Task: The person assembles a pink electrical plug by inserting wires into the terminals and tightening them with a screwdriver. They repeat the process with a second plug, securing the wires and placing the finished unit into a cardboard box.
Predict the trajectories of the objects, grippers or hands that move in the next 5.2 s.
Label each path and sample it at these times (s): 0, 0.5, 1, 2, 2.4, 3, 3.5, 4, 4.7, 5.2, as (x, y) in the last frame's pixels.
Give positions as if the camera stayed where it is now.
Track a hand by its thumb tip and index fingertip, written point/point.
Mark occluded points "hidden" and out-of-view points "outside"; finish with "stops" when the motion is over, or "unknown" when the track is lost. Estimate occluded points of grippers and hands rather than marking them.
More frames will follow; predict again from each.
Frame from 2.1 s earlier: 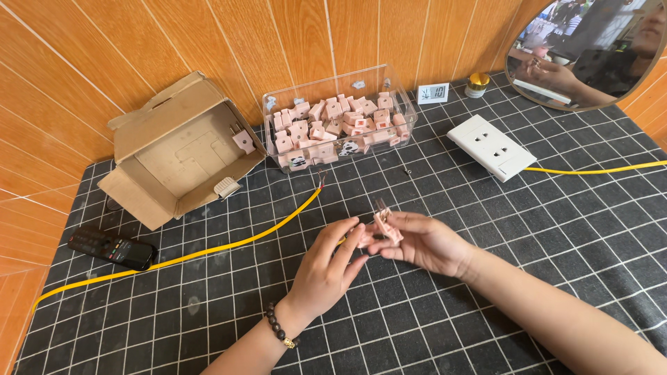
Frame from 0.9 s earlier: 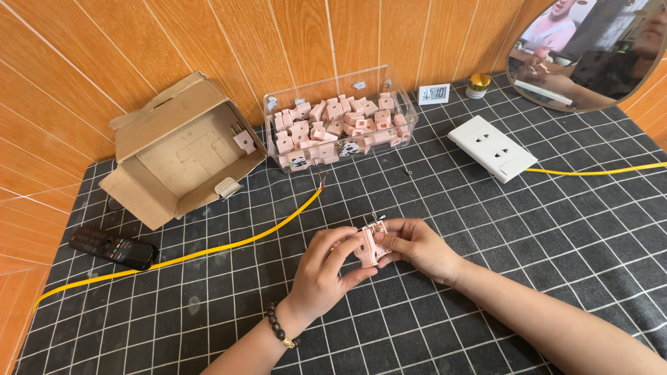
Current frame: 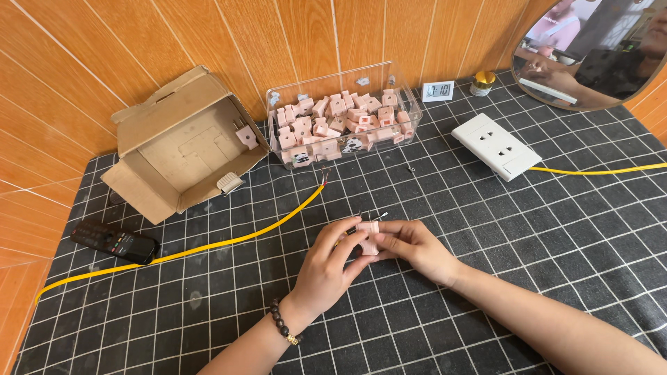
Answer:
pink plug body with metal prongs: (371, 237) (383, 233) (383, 241) (385, 222) (376, 226) (368, 235) (325, 210) (324, 213) (367, 246) (372, 252)
pink plug cover: (367, 239) (382, 235) (382, 242) (384, 224) (375, 228) (367, 237) (324, 211) (323, 214) (364, 247) (369, 253)
small metal screw: (412, 169) (412, 169) (399, 191) (373, 240) (371, 243) (355, 231) (344, 222) hidden hidden hidden
left hand: (371, 254)/(366, 233) (363, 209)/(369, 204) (400, 187)/(398, 190) (366, 251)/(370, 245) (366, 242)/(371, 237) (371, 247)/(356, 216) (324, 215)/(309, 195) (325, 215)/(308, 195) (367, 252)/(362, 227) (369, 258)/(367, 235)
right hand: (376, 236)/(356, 228) (379, 236)/(367, 227) (380, 246)/(368, 237) (380, 222)/(371, 216) (369, 243)/(363, 221) (366, 251)/(359, 214) (354, 292)/(340, 259) (344, 226)/(342, 221) (372, 237)/(367, 243) (386, 241)/(369, 251)

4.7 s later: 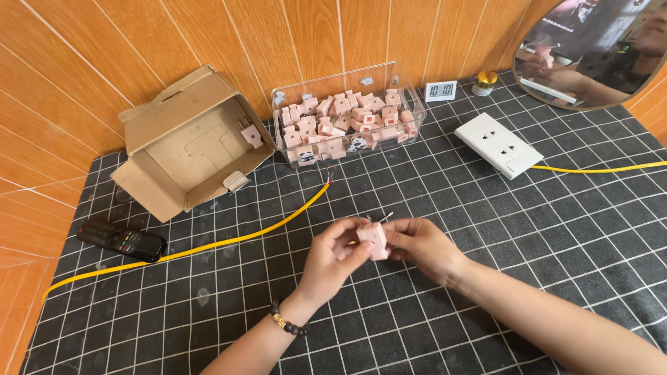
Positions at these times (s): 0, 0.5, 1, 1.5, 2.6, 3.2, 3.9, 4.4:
pink plug body with metal prongs: (374, 241) (380, 246) (381, 242) (410, 198) (414, 193) (411, 194) (412, 201) (410, 200)
pink plug cover: (371, 242) (377, 247) (380, 244) (409, 199) (413, 195) (410, 196) (407, 203) (406, 202)
yellow-handled screwdriver: (356, 241) (356, 241) (356, 241) (357, 230) (371, 230) stops
left hand: (375, 247)/(370, 222) (377, 252)/(375, 230) (381, 251)/(379, 229) (344, 246)/(349, 216) (364, 237)/(367, 229) (366, 235)/(369, 232) (372, 244)/(366, 227) (371, 242)/(364, 220)
right hand: (379, 232)/(374, 238) (393, 236)/(376, 245) (383, 261)/(374, 242) (411, 210)/(407, 203) (414, 208)/(412, 199) (410, 210)/(410, 199) (409, 212)/(414, 204) (408, 212)/(414, 204)

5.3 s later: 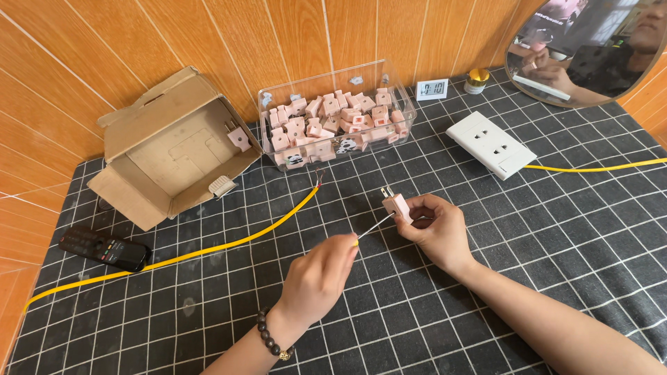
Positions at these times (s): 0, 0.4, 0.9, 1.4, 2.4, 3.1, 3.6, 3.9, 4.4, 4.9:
right hand: (395, 218)/(399, 210) (397, 218)/(393, 206) (398, 217)/(392, 203) (396, 217)/(392, 207) (398, 216)/(407, 215) (397, 217)/(403, 217) (394, 223)/(404, 220) (398, 221)/(409, 217) stops

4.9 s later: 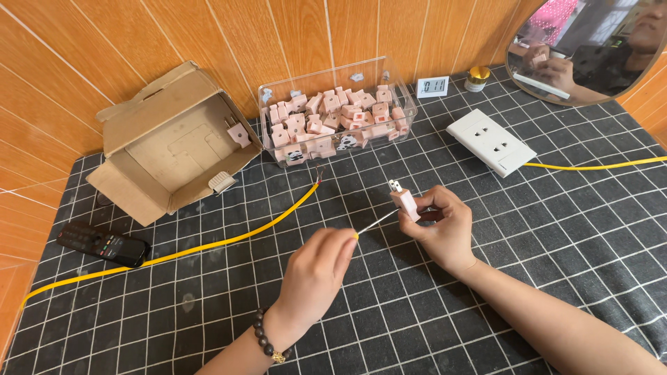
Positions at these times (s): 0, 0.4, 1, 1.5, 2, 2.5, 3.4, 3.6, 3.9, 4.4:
left hand: (354, 245)/(354, 236) (351, 242)/(362, 234) (353, 245)/(361, 243) (345, 242)/(352, 225) (357, 245)/(354, 236) (353, 243)/(352, 235) (347, 240)/(351, 228) (350, 242)/(359, 228) (338, 234)/(345, 223) (342, 239)/(347, 230)
right hand: (402, 213)/(412, 209) (403, 211)/(413, 210) (404, 210)/(415, 211) (403, 207)/(405, 198) (403, 210)/(400, 199) (401, 211)/(402, 202) (405, 214)/(417, 211) (410, 211)/(424, 208) (405, 214)/(419, 212) (404, 213)/(418, 213)

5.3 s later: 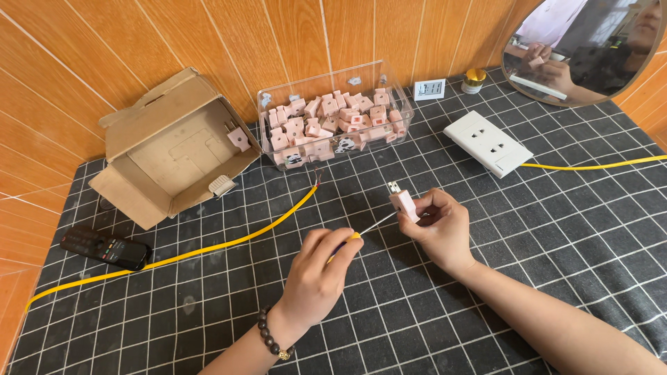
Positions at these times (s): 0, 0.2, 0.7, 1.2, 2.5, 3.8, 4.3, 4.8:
left hand: (349, 245)/(359, 241) (353, 248)/(345, 220) (348, 246)/(361, 241) (355, 250)/(359, 246) (349, 247)/(346, 235) (361, 255)/(359, 234) (340, 229)/(366, 246) (329, 229)/(349, 237)
right hand: (400, 214)/(414, 214) (401, 215)/(415, 214) (399, 215)/(411, 215) (401, 214)/(413, 213) (400, 211)/(398, 201) (403, 213)/(413, 209) (405, 210)/(418, 209) (406, 211)/(418, 210)

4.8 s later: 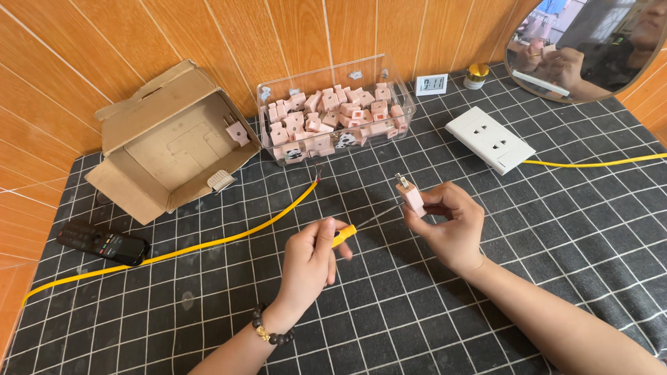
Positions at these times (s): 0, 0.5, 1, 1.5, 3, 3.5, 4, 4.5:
left hand: (330, 223)/(350, 231) (326, 221)/(344, 228) (331, 223)/(346, 228) (336, 227)/(340, 210) (339, 229)/(337, 213) (343, 233)/(343, 221) (344, 227)/(355, 240) (338, 222)/(352, 224)

